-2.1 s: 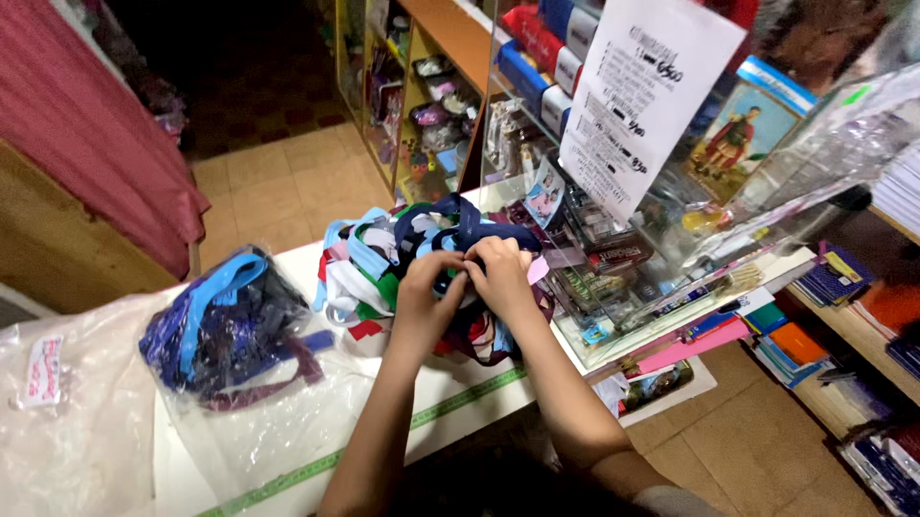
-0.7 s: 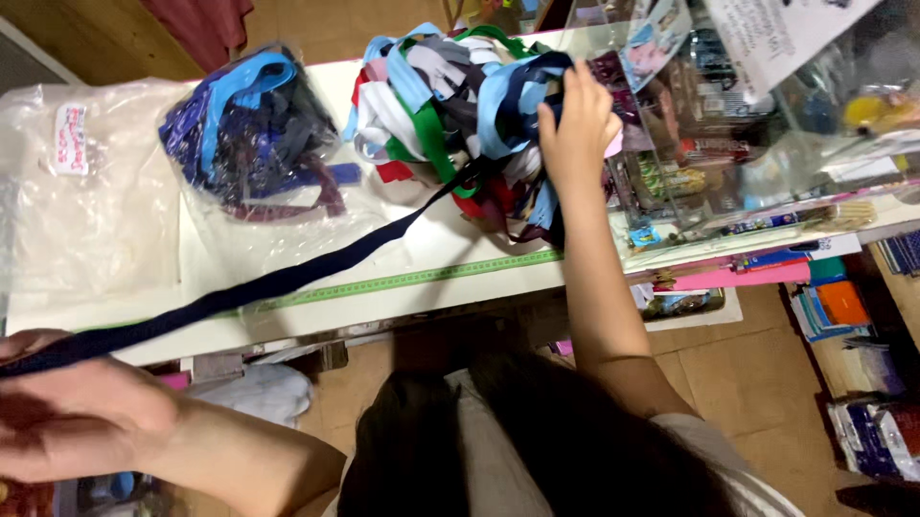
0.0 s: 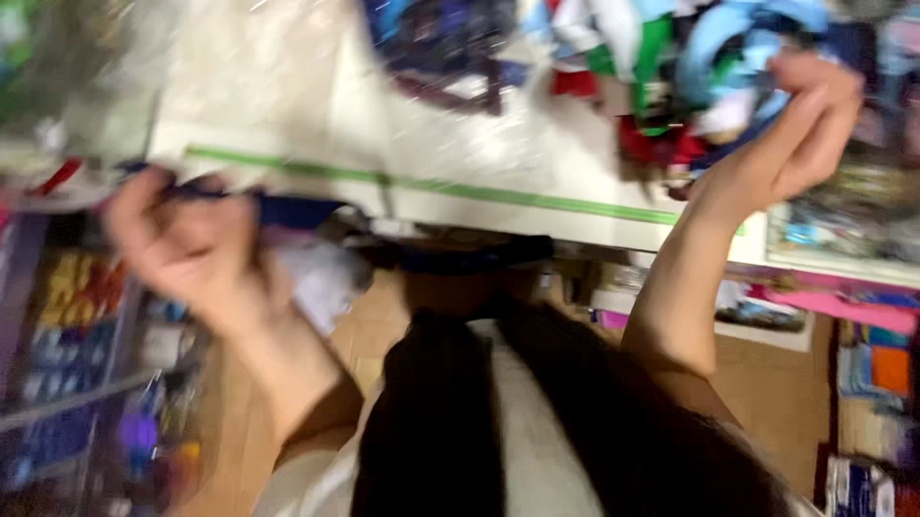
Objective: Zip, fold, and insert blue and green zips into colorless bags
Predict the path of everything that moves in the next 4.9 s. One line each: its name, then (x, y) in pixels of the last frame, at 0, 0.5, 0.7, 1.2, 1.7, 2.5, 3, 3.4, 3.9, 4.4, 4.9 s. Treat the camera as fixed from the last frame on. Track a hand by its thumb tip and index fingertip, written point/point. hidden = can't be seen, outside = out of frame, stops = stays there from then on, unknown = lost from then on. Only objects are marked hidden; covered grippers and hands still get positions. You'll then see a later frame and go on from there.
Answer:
navy blue zipper: (377, 247) (318, 233) (319, 208) (387, 184) (410, 186) (414, 191) (360, 179) (333, 189) (286, 230) (312, 231) (361, 195)
left hand: (237, 194)/(150, 176) (193, 176)/(129, 161) (179, 171)/(129, 168) (208, 157)/(171, 144) (187, 162)/(165, 153) (202, 150)/(184, 130) (149, 132)/(156, 113) (175, 141)/(180, 135) (323, 264)/(311, 255) (201, 192)/(213, 192) (144, 138)/(147, 141)
right hand: (800, 84)/(762, 71) (383, 265)/(398, 269) (522, 264)/(517, 251) (593, 187)/(618, 186) (229, 218)/(246, 221) (280, 170)/(302, 187) (475, 207)/(477, 225) (404, 216)/(405, 214) (329, 277)/(309, 265) (425, 279)/(416, 279) (540, 237)/(541, 237)

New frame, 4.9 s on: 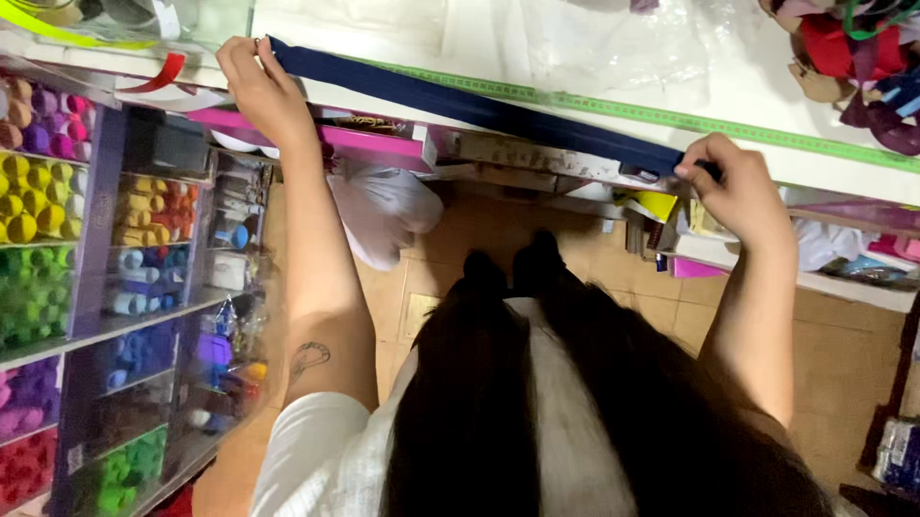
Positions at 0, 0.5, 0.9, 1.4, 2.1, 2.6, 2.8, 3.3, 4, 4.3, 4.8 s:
navy blue zipper: (489, 115) (503, 101) (510, 103) (509, 103) (494, 105) (494, 110) (491, 125) (536, 147) (547, 157) (585, 141) outside
clear plastic bag of blue zippers: (611, 36) (611, 36) (611, 36) (611, 36) (611, 36) (611, 36) (611, 36) (611, 36) (611, 36) (611, 36) outside
left hand: (257, 42)/(258, 46) (291, 67)/(284, 66) (296, 66)/(288, 61) (303, 62)/(298, 60) (302, 68)/(287, 58) (459, 137)/(448, 92) (450, 138)/(454, 127) (485, 185)/(493, 167) (566, 155)/(560, 151) (610, 156)/(601, 118) (546, 60)/(540, 61)
right hand: (686, 170)/(689, 170) (721, 153)/(720, 142) (721, 172)/(730, 147) (737, 172)/(748, 143) (729, 160)/(747, 130) (523, 130)/(521, 108) (529, 131)/(520, 127) (579, 143)/(586, 129) (551, 181)/(552, 184) (570, 161)/(581, 156) outside

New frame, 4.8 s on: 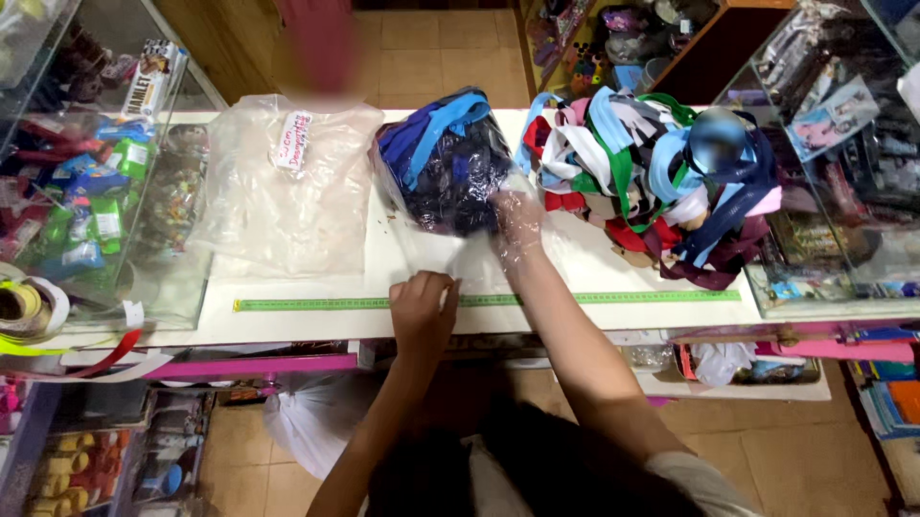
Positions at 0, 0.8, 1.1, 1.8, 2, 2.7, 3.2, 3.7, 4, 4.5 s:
navy blue zipper: (486, 208) (460, 167) (466, 165) (466, 165) (466, 165) (466, 165) hidden hidden hidden hidden
navy blue zipper: (747, 190) (747, 190) (747, 190) (762, 191) (810, 164) (570, 232) (541, 321) (415, 382) (419, 341) (441, 305)
clear plastic bag of blue zippers: (457, 187) (457, 181) (486, 254) stops
left hand: (454, 281)/(449, 284) (480, 305)/(451, 275) (570, 309)/(559, 282) (699, 245)/(698, 231) (705, 244)/(700, 204) (389, 280)/(392, 289) (293, 374)/(269, 375) (336, 354)/(345, 363) (242, 329)/(261, 329) (227, 312)/(239, 298)
right hand: (482, 180)/(487, 185) (474, 152)/(476, 133) (570, 275)/(553, 256) (778, 187)/(796, 167) (782, 195)/(779, 181) (706, 199)/(697, 175) (599, 255)/(622, 238) (433, 401)/(442, 391) (594, 349)/(592, 350) (584, 312)/(587, 310)

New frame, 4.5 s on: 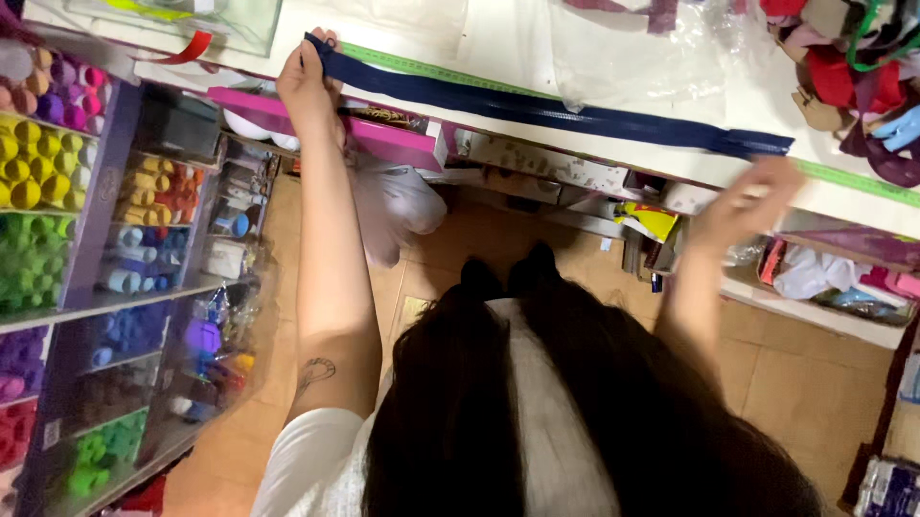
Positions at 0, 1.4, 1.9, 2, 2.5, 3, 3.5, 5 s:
navy blue zipper: (546, 111) (576, 114) (580, 121) (561, 113) (521, 107) (521, 117) (491, 112) (500, 130)
left hand: (306, 43)/(320, 30) (370, 62)/(383, 67) (346, 49)/(360, 52) (321, 43)/(333, 44) (300, 12)/(303, 16) (387, 44)/(384, 34) (522, 153)/(516, 143) (304, 47)/(303, 49)
right hand: (741, 155)/(746, 154) (390, 43)/(385, 90) (417, 81)/(433, 105) (443, 86)/(462, 109) (684, 161)/(681, 175) (612, 171)/(610, 158) (541, 181)/(538, 138) (699, 205)/(694, 199)

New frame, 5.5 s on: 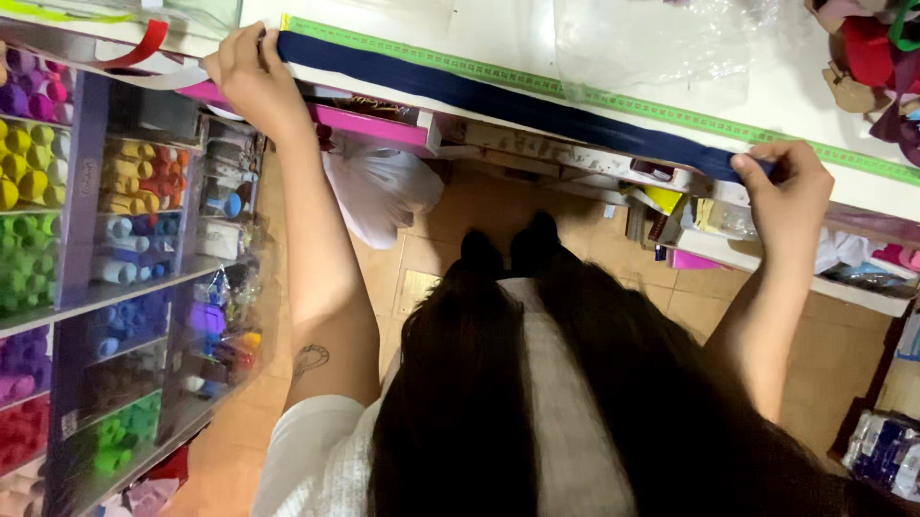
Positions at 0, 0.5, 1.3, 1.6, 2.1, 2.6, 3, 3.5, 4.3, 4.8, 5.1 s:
navy blue zipper: (510, 108) (529, 104) (526, 101) (538, 105) (533, 105) (515, 102) (512, 152) (530, 124) (623, 162) outside outside
clear plastic bag of blue zippers: (647, 43) (647, 43) (647, 43) (647, 43) (647, 43) (647, 43) (647, 43) (647, 43) (647, 43) outside outside
left hand: (266, 27)/(263, 25) (292, 44)/(299, 39) (296, 40)/(298, 37) (298, 37)/(297, 36) (291, 45)/(292, 37) (468, 124)/(467, 74) (501, 173)/(509, 108) (484, 113)/(503, 120) (611, 129)/(588, 98) (602, 62)/(592, 73) (602, 47)/(590, 73)
right hand: (736, 159)/(750, 155) (747, 151)/(756, 153) (771, 145)/(774, 160) (786, 176)/(803, 175) (781, 163)/(796, 151) (553, 137)/(552, 119) (547, 147)/(545, 128) (574, 148)/(585, 142) (609, 166)/(624, 177) outside outside

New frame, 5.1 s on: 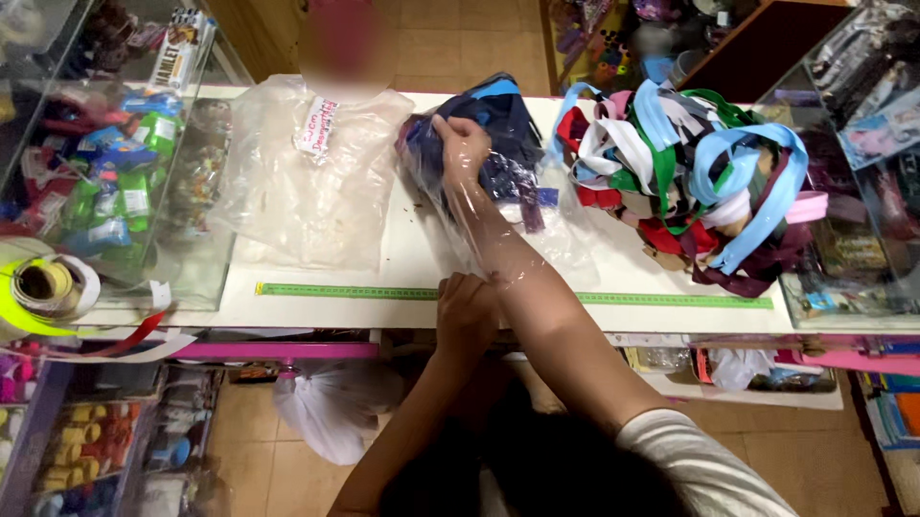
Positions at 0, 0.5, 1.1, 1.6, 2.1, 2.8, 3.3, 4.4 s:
light blue zipper: (765, 144) (765, 144) (765, 144) (765, 144) (659, 218) (564, 252) (500, 353) (507, 314)
clear plastic bag of blue zippers: (486, 180) (489, 173) (489, 171) (481, 198) stops
left hand: (497, 281)/(495, 296) (501, 282)/(503, 285) (526, 296)/(501, 268) (701, 281)/(707, 261) (702, 256)/(691, 206) (431, 328)/(428, 328) (280, 419)/(272, 409) (274, 314)/(279, 309)
right hand: (432, 117)/(447, 121) (423, 132)/(424, 113) (444, 185)/(437, 146) (724, 242)/(715, 225) (722, 273)/(726, 255) (684, 232)/(676, 203) (489, 299)/(514, 273) (650, 320)/(634, 319)

